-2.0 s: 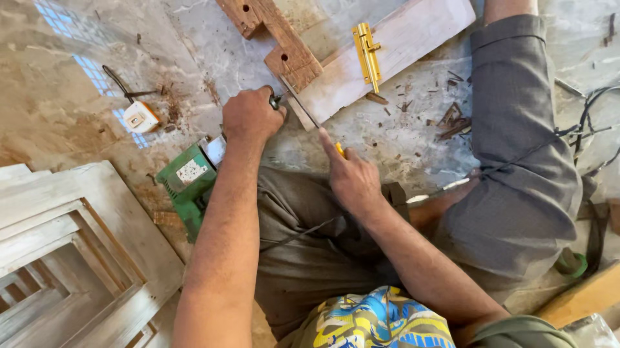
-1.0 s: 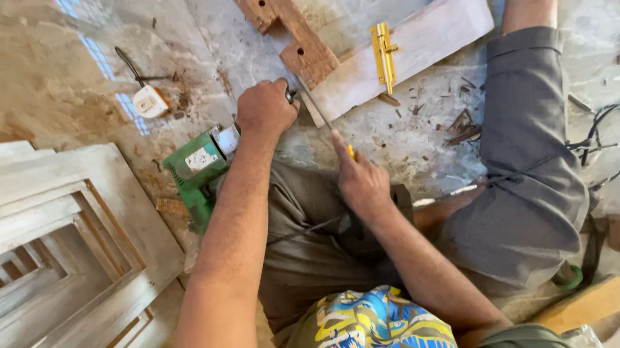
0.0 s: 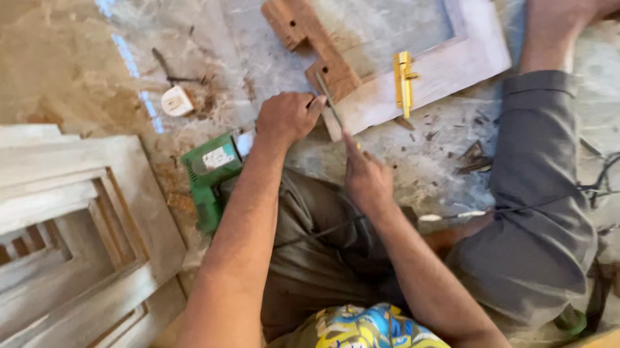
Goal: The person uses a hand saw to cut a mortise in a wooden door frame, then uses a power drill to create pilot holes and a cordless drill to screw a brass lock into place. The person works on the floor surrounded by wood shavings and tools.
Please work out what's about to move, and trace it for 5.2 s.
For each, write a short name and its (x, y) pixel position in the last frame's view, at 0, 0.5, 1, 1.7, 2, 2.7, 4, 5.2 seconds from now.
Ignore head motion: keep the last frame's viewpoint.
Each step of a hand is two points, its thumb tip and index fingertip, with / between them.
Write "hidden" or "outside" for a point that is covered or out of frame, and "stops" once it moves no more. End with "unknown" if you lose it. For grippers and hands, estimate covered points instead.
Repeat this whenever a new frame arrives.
metal file with yellow handle: (338, 119) (336, 109) (333, 105) (333, 96) (393, 110) (361, 125) (341, 124) (351, 76)
notched brown wooden block: (312, 39) (312, 39) (312, 39) (312, 39) (312, 39) (312, 39) (312, 39) (316, 65)
left hand: (322, 104)/(309, 108) (323, 97)/(306, 107) (325, 95)/(304, 104) (322, 95)/(304, 103) (306, 125)/(295, 93) (310, 124)/(315, 104) (307, 113)/(304, 105) (302, 78)/(293, 89)
right hand: (346, 154)/(339, 126) (351, 153)/(345, 124) (350, 150)/(348, 124) (349, 140)/(346, 113) (381, 156)/(398, 126) (364, 161)/(370, 135) (350, 152)/(345, 128) (334, 100)/(348, 76)

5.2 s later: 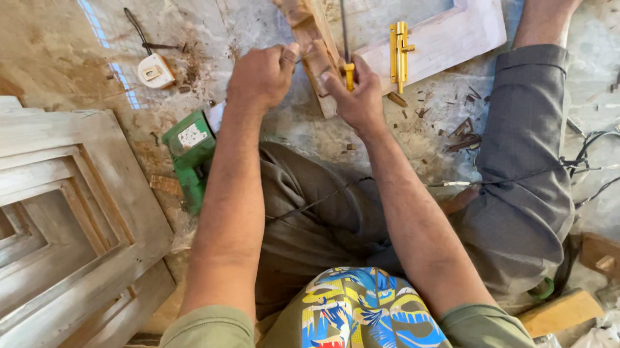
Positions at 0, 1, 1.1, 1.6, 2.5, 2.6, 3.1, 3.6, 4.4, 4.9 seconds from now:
metal file with yellow handle: (347, 48) (379, 58) (368, 63) (334, 103) (338, 110) (335, 98) (341, 111) (333, 88) (371, 80) (344, 61)
left hand: (296, 48)/(286, 61) (306, 90)/(300, 67) (307, 86)/(304, 65) (302, 104)/(303, 87) (321, 83)/(308, 86) (324, 81)/(308, 87) (322, 83)/(308, 84) (321, 79)/(306, 86) (321, 81)/(308, 83) (313, 93)/(305, 78)
right hand: (329, 73)/(344, 48) (354, 82)/(367, 66) (350, 90)/(364, 72) (345, 143)/(348, 117) (347, 136)/(341, 112) (346, 135)/(340, 112) (350, 140)/(344, 114) (350, 139)/(346, 117) (366, 110)/(385, 82) (320, 96)/(361, 64)

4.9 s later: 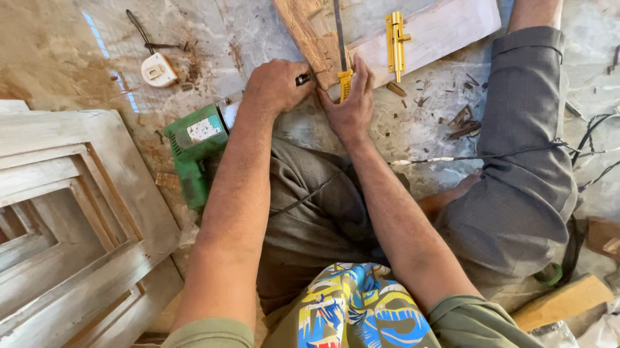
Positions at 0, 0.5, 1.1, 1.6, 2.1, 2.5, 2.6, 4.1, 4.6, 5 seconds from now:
metal file with yellow handle: (342, 53) (366, 67) (383, 91) (363, 86) (343, 85) (337, 81) (340, 83) (354, 56) (346, 88) (340, 68)
notched brown wooden block: (307, 31) (313, 48) stops
left hand: (312, 86)/(304, 72) (314, 79)/(308, 71) (314, 78)/(314, 76) (317, 76)/(315, 60) (322, 49)/(308, 58) (320, 53)/(310, 67) (322, 57)/(308, 72) (322, 56)/(313, 63) (326, 61)/(313, 71) unknown
right hand: (319, 90)/(359, 55) (356, 93)/(375, 63) (370, 114)/(388, 89) (367, 114)/(372, 90) (354, 121)/(349, 92) (350, 116)/(344, 82) (350, 117)/(343, 86) (364, 94)/(361, 66) (358, 118)/(350, 90) (358, 115)/(351, 89)

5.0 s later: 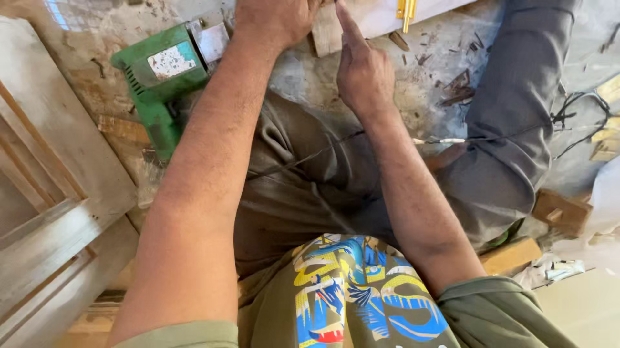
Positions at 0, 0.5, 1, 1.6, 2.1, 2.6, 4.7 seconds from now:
metal file with yellow handle: (338, 3) (349, 46) outside (340, 26) (350, 36) outside (399, 28)
right hand: (352, 67)/(348, 34) (355, 68)/(349, 32) (351, 36)/(346, 0) (347, 76)/(349, 41) (352, 62)/(350, 24) (358, 40)/(363, 4) (383, 65)/(405, 28)

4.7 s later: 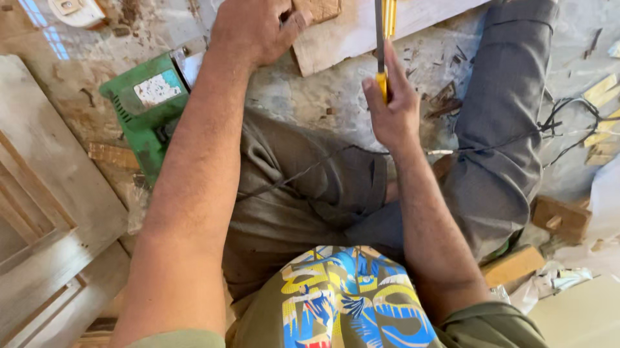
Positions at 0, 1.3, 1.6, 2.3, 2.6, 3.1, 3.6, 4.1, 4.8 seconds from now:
metal file with yellow handle: (380, 43) (320, 63) (322, 39) (322, 30) (325, 39) (320, 34) (327, 39) (327, 54) (340, 53)
right hand: (366, 80)/(386, 44) (332, 98)/(327, 65) (338, 79)/(331, 50) (340, 73)/(333, 46) (338, 75)/(332, 46) (335, 76)/(331, 49) (343, 81)/(337, 55) (340, 86)/(336, 59) (347, 96)/(351, 67)

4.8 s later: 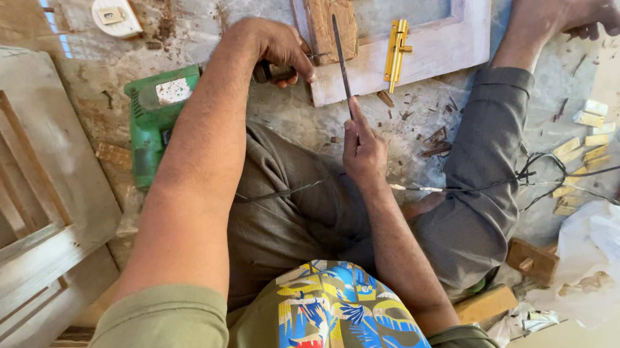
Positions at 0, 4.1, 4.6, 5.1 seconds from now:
metal file with yellow handle: (347, 89) (340, 66) (345, 93) (344, 52)
right hand: (349, 127)/(355, 103) (346, 115)/(347, 85) (352, 116)/(349, 86) (353, 97)/(354, 71)

